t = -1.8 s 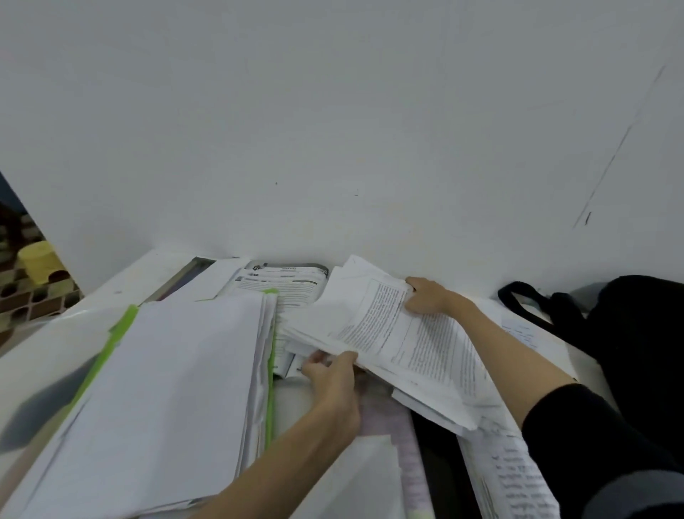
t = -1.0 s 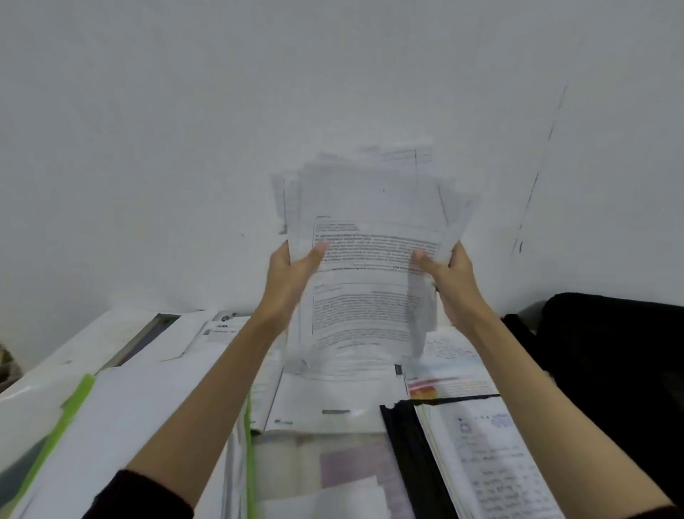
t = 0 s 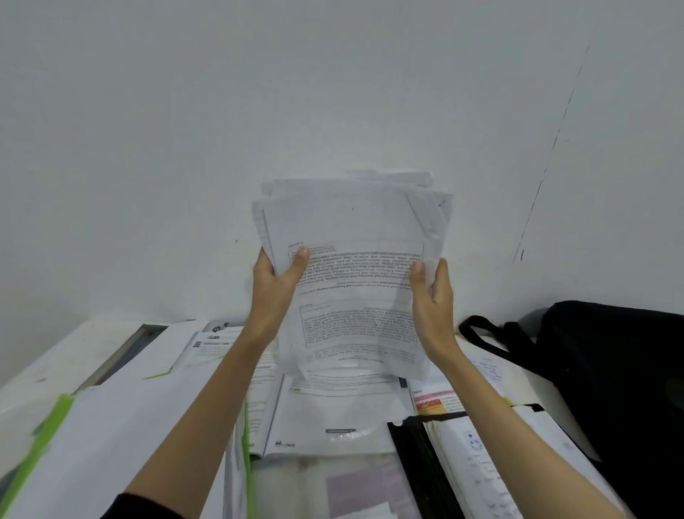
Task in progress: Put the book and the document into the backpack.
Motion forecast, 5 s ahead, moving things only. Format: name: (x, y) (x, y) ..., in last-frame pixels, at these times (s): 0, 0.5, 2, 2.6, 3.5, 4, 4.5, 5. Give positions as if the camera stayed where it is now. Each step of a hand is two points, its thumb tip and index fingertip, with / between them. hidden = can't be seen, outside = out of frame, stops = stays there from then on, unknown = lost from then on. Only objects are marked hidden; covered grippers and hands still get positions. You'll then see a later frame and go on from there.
stack of printed papers: (353, 278) (360, 268) (352, 294) (339, 335) (339, 342) (339, 286) (330, 295) (326, 297)
left hand: (308, 247)/(298, 237) (313, 254)/(304, 243) (318, 306)/(317, 301) (318, 327)/(321, 322) (311, 342)/(308, 333) (309, 278)/(295, 275) (302, 299)/(297, 291) (316, 346)/(306, 319)
right hand: (416, 264)/(424, 254) (409, 273)/(412, 285) (421, 329)/(418, 340) (403, 247)/(396, 248) (378, 317)/(388, 328) (388, 271)/(386, 265) (388, 294)/(390, 303) (374, 319)/(379, 308)

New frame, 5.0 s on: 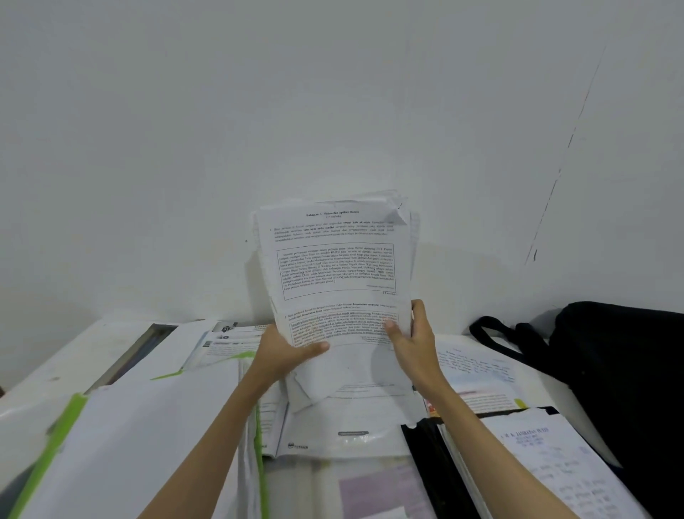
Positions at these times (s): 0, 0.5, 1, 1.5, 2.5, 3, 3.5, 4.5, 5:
stack of printed papers: (338, 297) (343, 298) (363, 282) (325, 316) (158, 503) (185, 481) (203, 475) (184, 491) (185, 493)
left hand: (328, 347)/(317, 319) (326, 357)/(301, 315) (329, 336)/(327, 314) (290, 340)/(289, 318) (72, 486)/(68, 498) (125, 451)/(141, 413) (126, 439)/(125, 412) (114, 458)/(136, 391) (111, 467)/(136, 410)
right hand: (386, 320)/(392, 308) (395, 321)/(399, 311) (413, 314)/(419, 297) (390, 329)/(387, 324) (227, 443)/(241, 463) (251, 424)/(266, 436) (255, 409)/(265, 405) (237, 414)/(252, 413) (240, 420)/(253, 422)

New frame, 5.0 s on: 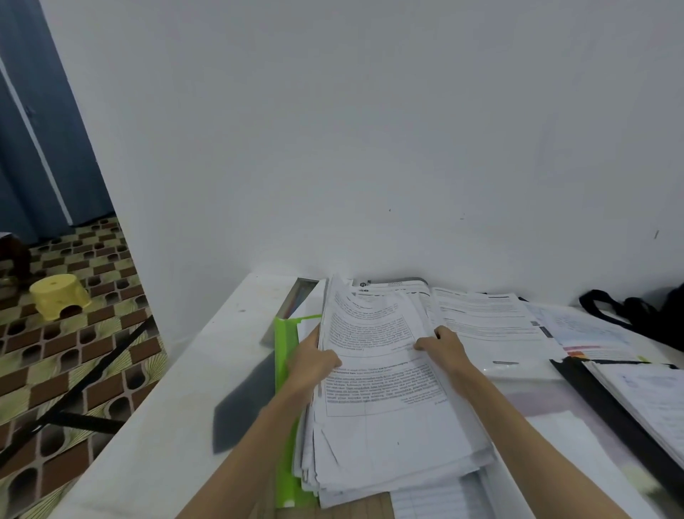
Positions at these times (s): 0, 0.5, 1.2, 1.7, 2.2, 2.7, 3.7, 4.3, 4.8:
stack of printed papers: (387, 387) (382, 378) (410, 282) (417, 273) (422, 269) (426, 242) (417, 262) (373, 317) (366, 373)
left hand: (335, 363)/(338, 328) (337, 346)/(341, 307) (372, 256)/(358, 239) (388, 239)/(374, 231) (396, 196)/(373, 193) (387, 233)/(370, 243) (384, 270)/(372, 264) (342, 302)/(341, 295) (310, 363)/(321, 363)
right hand: (416, 343)/(435, 342) (415, 333)/(437, 338) (465, 258)/(466, 251) (464, 255)/(466, 244) (455, 264)/(460, 248) (457, 243)/(461, 241) (453, 302)/(463, 298) (419, 309)/(416, 305) (410, 360)/(409, 360)

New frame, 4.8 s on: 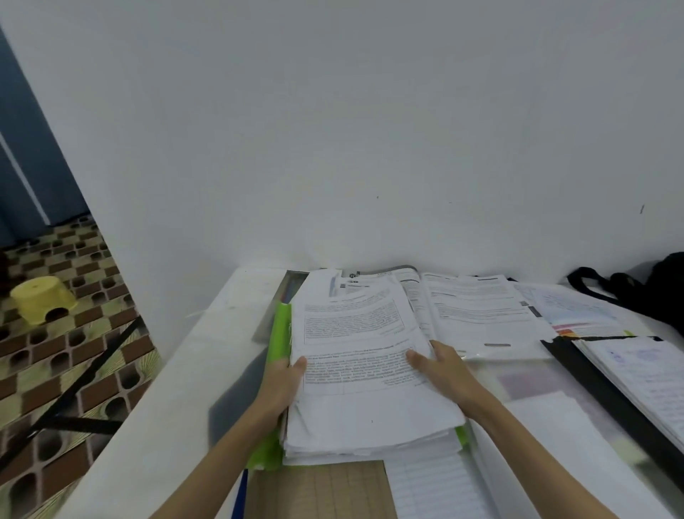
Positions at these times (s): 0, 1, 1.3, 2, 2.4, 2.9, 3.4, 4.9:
stack of printed papers: (361, 366) (364, 369) (364, 369) (370, 374) (375, 372) (382, 317) (411, 248) outside
green folder with clear cover: (276, 358) (245, 408) (257, 410) (366, 379) (368, 367) (375, 312) (406, 235) outside
left hand: (304, 358)/(315, 357) (169, 409)/(142, 385) (239, 344)/(222, 323) (315, 332)/(308, 326) (325, 336)/(315, 333) (342, 283)/(335, 259) (371, 245)/(364, 233) outside
right hand: (405, 349)/(403, 349) (246, 403)/(256, 387) (270, 326)/(277, 352) (409, 340)/(409, 341) (396, 329)/(422, 343) (418, 283)/(440, 292) (452, 237)/(450, 232) outside

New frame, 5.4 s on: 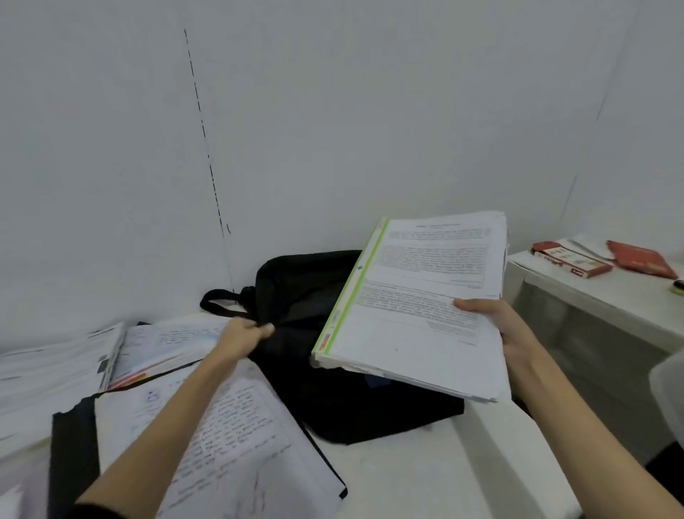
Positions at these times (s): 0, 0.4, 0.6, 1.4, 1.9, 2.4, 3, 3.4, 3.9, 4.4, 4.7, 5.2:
stack of printed papers: (422, 302) (417, 313) (398, 310) (378, 332) (357, 325) (358, 310) (349, 319) (362, 330) hidden hidden hidden hidden
green folder with clear cover: (415, 302) (417, 310) (401, 307) (386, 332) (367, 328) (366, 313) (354, 321) (360, 337) hidden hidden hidden hidden
black folder with clear cover: (208, 449) (208, 449) (208, 449) (208, 449) (208, 449) (208, 449) (208, 449) (208, 449) (208, 449) (191, 491) (164, 498) (162, 487)
black backpack: (347, 353) (369, 351) (384, 333) (360, 340) (368, 329) (364, 321) (358, 322) (353, 334) (267, 382) stops
left hand: (272, 327)/(268, 331) (303, 207)/(303, 205) (340, 206)/(341, 204) (343, 233)/(331, 232) (352, 216)/(347, 214) (336, 191)/(325, 191) (326, 208)/(317, 210) (316, 285)/(305, 286) outside outside outside outside/(20, 345)
right hand: (451, 308)/(439, 280) (419, 319)/(430, 315) (364, 311)/(392, 323) (429, 318)/(456, 314) (402, 326)/(404, 319) (365, 327)/(372, 323) (391, 320)/(393, 334) (392, 312)/(394, 344) (87, 479)/(101, 462) outside outside (1, 356)/(10, 392)

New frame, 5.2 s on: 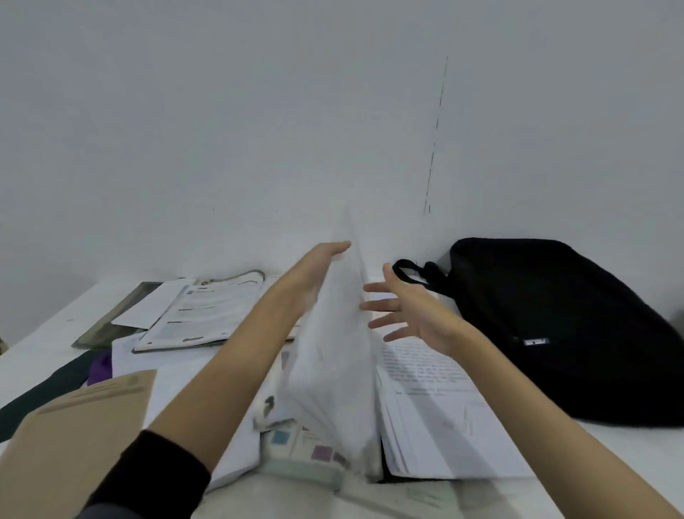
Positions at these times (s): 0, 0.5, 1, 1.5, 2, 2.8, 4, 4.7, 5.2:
black folder with clear cover: (395, 391) (450, 399) (436, 383) (385, 269) (423, 269) (622, 279) (644, 310) (606, 310) (580, 304)
black backpack: (561, 326) (561, 326) (561, 326) (561, 326) (561, 326) (653, 344) outside outside outside
left hand: (348, 245)/(361, 262) (407, 356)/(393, 327) (398, 326)/(398, 309) (341, 260)/(338, 247) (372, 291)/(371, 285) (521, 325)/(523, 340) (548, 193)/(553, 196) (602, 185)/(608, 184) (575, 163)/(576, 165)
right hand: (382, 264)/(361, 289) (489, 368)/(508, 372) (472, 356)/(486, 371) (439, 261)/(429, 260) (448, 305)/(443, 282) outside (530, 294)/(526, 305) (559, 314)/(549, 307) (565, 338)/(542, 305)

